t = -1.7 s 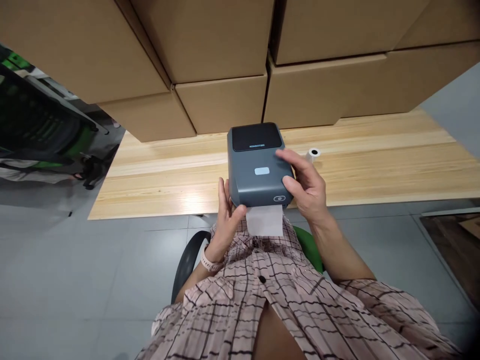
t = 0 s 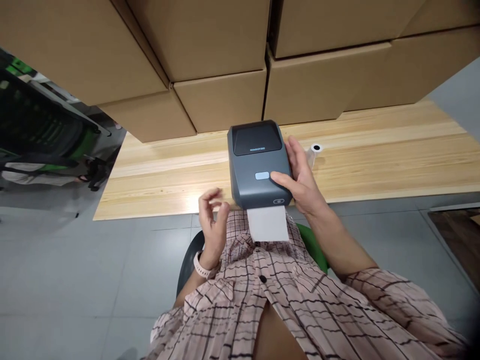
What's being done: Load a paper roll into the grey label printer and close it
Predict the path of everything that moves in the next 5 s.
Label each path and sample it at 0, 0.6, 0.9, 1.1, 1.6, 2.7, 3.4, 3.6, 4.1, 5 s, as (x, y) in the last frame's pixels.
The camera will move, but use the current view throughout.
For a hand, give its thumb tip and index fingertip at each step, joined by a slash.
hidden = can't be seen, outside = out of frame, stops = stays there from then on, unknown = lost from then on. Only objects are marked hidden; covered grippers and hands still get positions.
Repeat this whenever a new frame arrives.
grey label printer: (259, 165) (259, 162) (259, 166) (260, 165) (261, 150) (256, 137) stops
large white label roll: hidden hidden hidden hidden hidden (253, 155) (297, 126) (315, 119) (290, 131) (289, 131)
small white paper roll: (314, 151) (314, 151) (314, 151) (314, 151) (314, 151) (314, 151) (314, 151) (314, 151) (314, 151) (281, 169)
left hand: (230, 200)/(223, 191) (264, 171)/(230, 134) (236, 182)/(222, 158) (243, 197)/(226, 169) (213, 169)/(216, 140) (239, 167)/(234, 146) (237, 169)/(231, 141) (237, 170)/(232, 143) stops
right hand: (270, 173)/(289, 135) (258, 170)/(283, 131) (292, 165)/(291, 143) (296, 179)/(289, 154) (310, 147)/(289, 103) (250, 164)/(244, 147) (300, 151)/(265, 91) (312, 133)/(300, 84) (283, 141)/(280, 111) (290, 181)/(266, 172)

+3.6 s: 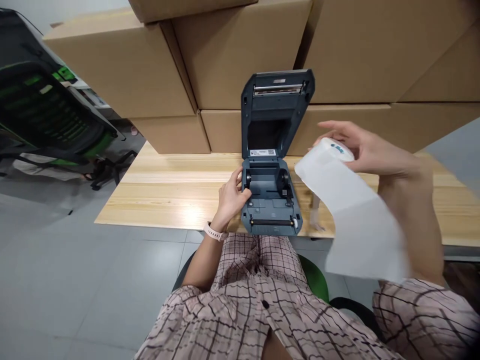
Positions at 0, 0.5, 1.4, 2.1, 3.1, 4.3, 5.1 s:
grey label printer: (268, 167) (268, 164) (267, 166) (267, 167) (268, 167) (268, 166) (276, 185)
large white label roll: (327, 159) (300, 163) stops
small white paper roll: (322, 184) (322, 184) (293, 200) (266, 196) (268, 195) (271, 195) (276, 206)
left hand: (248, 192)/(245, 166) (247, 191)/(244, 167) (247, 191)/(246, 168) (251, 188)/(247, 169) (254, 187)/(248, 168) (273, 210)/(278, 197) (260, 251)/(263, 235)
right hand: (324, 170)/(314, 127) (293, 170)/(291, 144) (303, 213)/(278, 200) (265, 211)/(259, 206) (257, 221)/(252, 210) (272, 229)/(262, 228) (336, 190)/(297, 170)

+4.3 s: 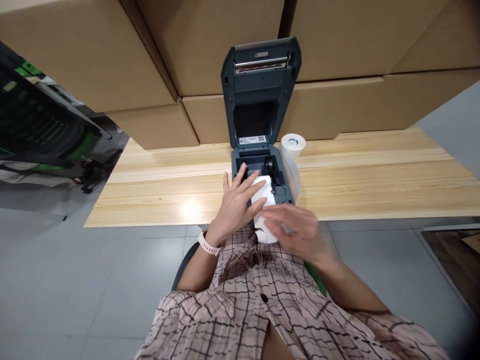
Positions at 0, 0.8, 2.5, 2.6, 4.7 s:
grey label printer: (257, 153) (266, 172) (262, 177) (262, 174) (256, 153)
small white paper roll: (262, 183) (265, 194) hidden hidden (337, 173)
left hand: (266, 198)/(270, 184) (253, 241)/(254, 224) (274, 226)/(272, 237) (274, 227)/(271, 241) (238, 181)/(239, 156)
right hand: (263, 218)/(253, 217) (325, 172)/(284, 154) (274, 200)/(265, 194) (267, 199)/(263, 195) (335, 179)/(327, 153)

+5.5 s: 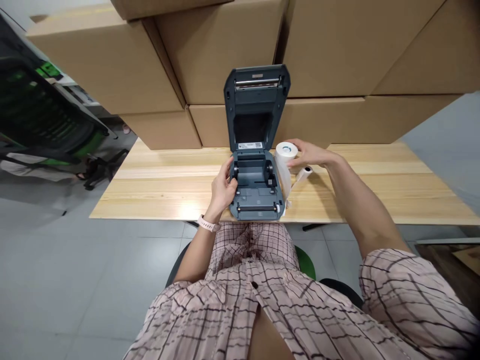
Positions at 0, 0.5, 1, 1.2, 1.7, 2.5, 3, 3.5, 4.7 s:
grey label printer: (253, 158) (255, 159) (255, 158) (255, 158) (255, 158) (253, 159) (254, 160) (256, 178) (256, 180)
large white label roll: (286, 155) (281, 144) (254, 174) stops
right hand: (285, 167)/(283, 146) (276, 157)/(268, 140) (242, 187)/(244, 171) (241, 187)/(243, 171) (244, 223)/(237, 200) (268, 200)/(257, 189) (308, 68)/(275, 69) (275, 201)/(264, 193) (282, 208)/(263, 195)

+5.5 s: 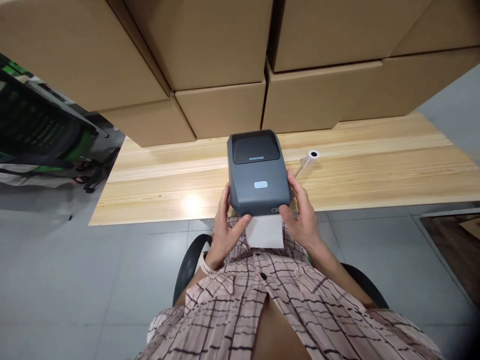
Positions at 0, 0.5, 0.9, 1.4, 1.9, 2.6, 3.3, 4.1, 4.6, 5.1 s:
grey label printer: (258, 173) (261, 172) (255, 150) stops
large white label roll: (254, 165) (254, 165) (254, 165) (254, 165) (252, 164) (314, 127) (289, 141) stops
small white paper roll: (311, 158) (311, 158) (311, 158) (311, 158) (311, 158) (311, 158) (311, 158) (365, 167) (257, 176) (257, 177)
left hand: (248, 214)/(228, 185) (230, 210)/(228, 177) (233, 161)/(227, 149) (234, 175)/(233, 162) (234, 175)/(236, 165) (234, 175)/(238, 165) (234, 176)/(237, 164) (234, 177)/(237, 162) (234, 175)/(238, 162) (239, 172)/(237, 161)
right hand: (278, 207)/(287, 175) (298, 206)/(293, 164) (293, 78)/(291, 34) (265, 76)/(287, 14) (244, 176)/(241, 159) (310, 144)/(303, 112) (285, 150)/(283, 131) (380, 168)/(329, 160) (251, 183)/(240, 172) (256, 214)/(245, 201)

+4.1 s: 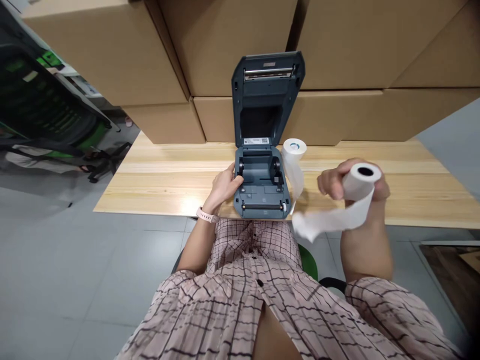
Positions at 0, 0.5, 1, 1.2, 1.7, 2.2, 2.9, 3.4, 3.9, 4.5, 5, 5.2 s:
grey label printer: (261, 154) (260, 155) (261, 154) (260, 154) (260, 154) (260, 155) (261, 178) (262, 177) (263, 178) (264, 177) (263, 156) (261, 156)
small white paper roll: (360, 181) (260, 182) stops
left hand: (238, 179)/(242, 167) (239, 178)/(243, 167) (243, 176)/(242, 165) (247, 175)/(240, 165) (256, 195)/(233, 167) (257, 204)/(230, 171) (251, 195)/(230, 172) (244, 220)/(253, 239) (275, 223)/(273, 244) (224, 198)/(228, 186) (243, 177)/(236, 163) (245, 174)/(238, 160)
right hand: (373, 183)/(328, 172) (254, 187)/(245, 176) (256, 216)/(247, 203) (256, 218)/(247, 203) (270, 208)/(261, 200) (324, 49)/(289, 59) (285, 199)/(267, 186) (284, 197)/(265, 187) (281, 198)/(264, 185) (283, 208)/(277, 181) (293, 137)/(311, 82) (288, 95)/(301, 48)

